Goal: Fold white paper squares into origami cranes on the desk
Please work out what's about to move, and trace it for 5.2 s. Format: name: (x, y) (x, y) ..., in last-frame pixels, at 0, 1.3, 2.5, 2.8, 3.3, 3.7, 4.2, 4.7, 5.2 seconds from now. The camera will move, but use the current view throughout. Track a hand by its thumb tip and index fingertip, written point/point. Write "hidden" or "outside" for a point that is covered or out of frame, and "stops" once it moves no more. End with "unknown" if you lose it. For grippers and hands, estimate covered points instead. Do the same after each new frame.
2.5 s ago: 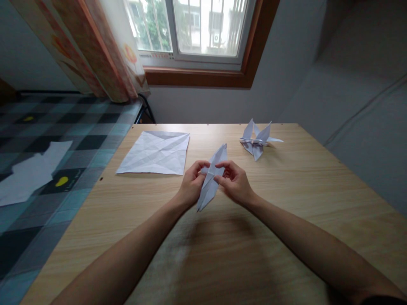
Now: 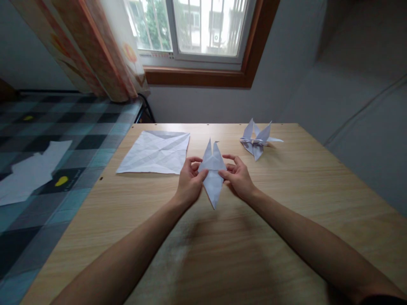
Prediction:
left hand: (210, 171)/(201, 162) (204, 175)/(208, 164) (209, 168)/(205, 171) (209, 167)/(201, 167) (211, 172)/(203, 161) (211, 171)/(203, 160) (216, 176)/(209, 167) (214, 177)/(208, 161) (212, 175)/(206, 160)
right hand: (218, 172)/(223, 159) (226, 164)/(226, 157) (221, 170)/(221, 163) (222, 167)/(225, 162) (220, 170)/(225, 160) (221, 171)/(214, 171) (217, 177)/(216, 169) (219, 175)/(227, 153) (221, 169)/(226, 160)

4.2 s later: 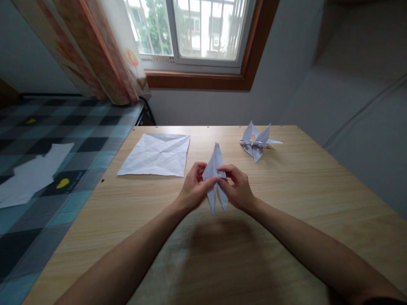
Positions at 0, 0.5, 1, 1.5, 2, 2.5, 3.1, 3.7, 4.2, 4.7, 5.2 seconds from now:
white origami paper (crane / creased square): (216, 175) (218, 174) (218, 175) (217, 174) (218, 176) (209, 166) (202, 163) (213, 167) (205, 171) (216, 163) (220, 163)
left hand: (217, 178)/(210, 169) (215, 179)/(209, 164) (213, 177)/(206, 162) (204, 178)/(211, 176) (217, 180)/(214, 172) (205, 164)/(197, 164) (196, 162)/(187, 149) (219, 180)/(211, 159) (193, 166)/(184, 157) (194, 172)/(189, 155) (197, 177)/(203, 157)
right hand: (218, 179)/(216, 171) (219, 177)/(227, 155) (221, 171)/(226, 162) (227, 174)/(222, 175) (221, 173)/(225, 163) (219, 176)/(218, 166) (219, 174)/(218, 171) (225, 168)/(230, 176) (232, 171)/(239, 178) (246, 152)/(256, 158) (251, 149)/(253, 158)

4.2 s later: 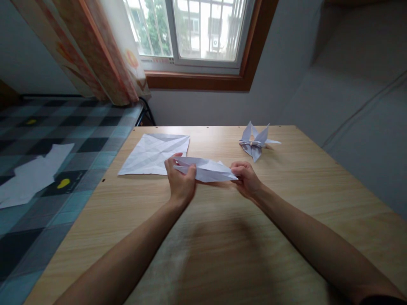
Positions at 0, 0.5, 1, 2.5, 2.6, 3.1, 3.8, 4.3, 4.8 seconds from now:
white origami paper (crane / creased square): (205, 170) (216, 163) (220, 162) (220, 159) (222, 165) (225, 181) (223, 181) (168, 140) (163, 157)
left hand: (192, 166)/(184, 156) (194, 171)/(189, 154) (197, 176)/(203, 157) (206, 163)/(201, 146) (205, 163)/(197, 143) (200, 174)/(196, 153) (202, 175)/(202, 175) (150, 135)/(145, 128) (176, 156)/(175, 146)
right hand: (231, 170)/(238, 177) (245, 152)/(254, 158) (250, 149)/(252, 158) (254, 141)/(253, 141) (252, 140)/(249, 142) (240, 162)/(243, 147) (234, 167)/(234, 156) (237, 162)/(235, 156) (235, 164)/(234, 160)

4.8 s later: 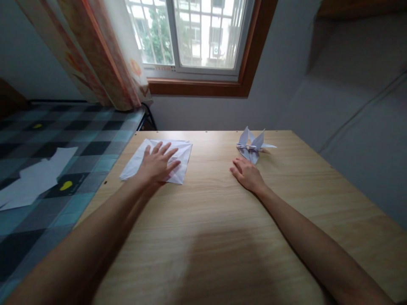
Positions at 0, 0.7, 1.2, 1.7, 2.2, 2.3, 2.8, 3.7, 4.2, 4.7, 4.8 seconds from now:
white paper crane: hidden hidden (245, 147) (245, 148) (233, 143) (213, 161) (209, 172) (214, 171) (212, 170) (215, 180) (214, 179)
left hand: (174, 160)/(174, 150) (187, 160)/(184, 151) (211, 183)/(213, 177) (211, 182)/(213, 179) (213, 185)/(207, 165) (214, 185)/(202, 159) (208, 176)/(198, 170) (211, 179)/(206, 176) (208, 179)/(209, 177) (214, 184)/(207, 169) (214, 185)/(210, 174)
right hand: (232, 168)/(231, 164) (239, 164)/(243, 161) (259, 160)/(256, 152) (250, 159)/(252, 154) (240, 163)/(235, 160) (228, 173)/(222, 175) (213, 175)/(217, 170) (213, 177)/(217, 175) (216, 174)/(215, 170) (212, 179)/(221, 168) (212, 178)/(219, 172)

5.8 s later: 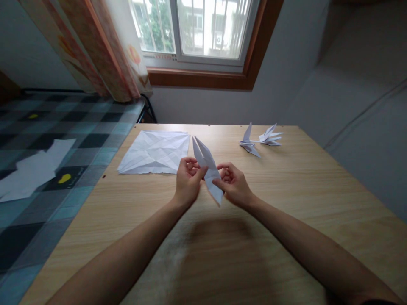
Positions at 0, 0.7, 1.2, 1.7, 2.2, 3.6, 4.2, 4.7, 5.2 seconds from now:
white paper crane: (209, 169) (219, 181) (220, 183) (218, 184) (216, 180) (215, 182) (213, 178) (216, 182) (214, 174)
left hand: (208, 167)/(197, 164) (218, 178)/(217, 174) (220, 184)/(215, 184) (211, 176)/(210, 176) (214, 174)/(210, 179) (217, 178)/(204, 175) (211, 175)/(203, 175) (213, 178)/(217, 180) (210, 173)/(209, 172)
right hand: (212, 181)/(216, 170) (221, 169)/(218, 179) (219, 171)/(219, 182) (220, 173)/(214, 180) (215, 176)/(211, 177) (217, 175)/(217, 173) (220, 170)/(221, 171) (219, 177)/(220, 177) (217, 174)/(224, 169)

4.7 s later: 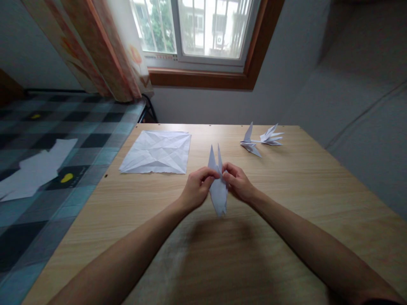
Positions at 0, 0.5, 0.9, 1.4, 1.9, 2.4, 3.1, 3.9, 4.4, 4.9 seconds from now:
white paper crane: (218, 181) (216, 174) (213, 172) (200, 165) (214, 172) (215, 174) (215, 175) (219, 170) (216, 168) (215, 172)
left hand: (214, 178)/(219, 179) (211, 173)/(211, 171) (208, 171)/(208, 159) (195, 163)/(188, 151) (210, 171)/(202, 158) (214, 173)/(204, 156) (211, 171)/(208, 173) (217, 174)/(211, 175) (210, 170)/(209, 160) (210, 173)/(210, 170)
right hand: (221, 177)/(221, 177) (218, 174)/(226, 169) (215, 183)/(218, 159) (212, 195)/(209, 186) (225, 169)/(225, 164) (228, 164)/(224, 163) (217, 179)/(218, 172) (219, 177)/(223, 167) (222, 170)/(224, 164) (231, 162)/(225, 163)

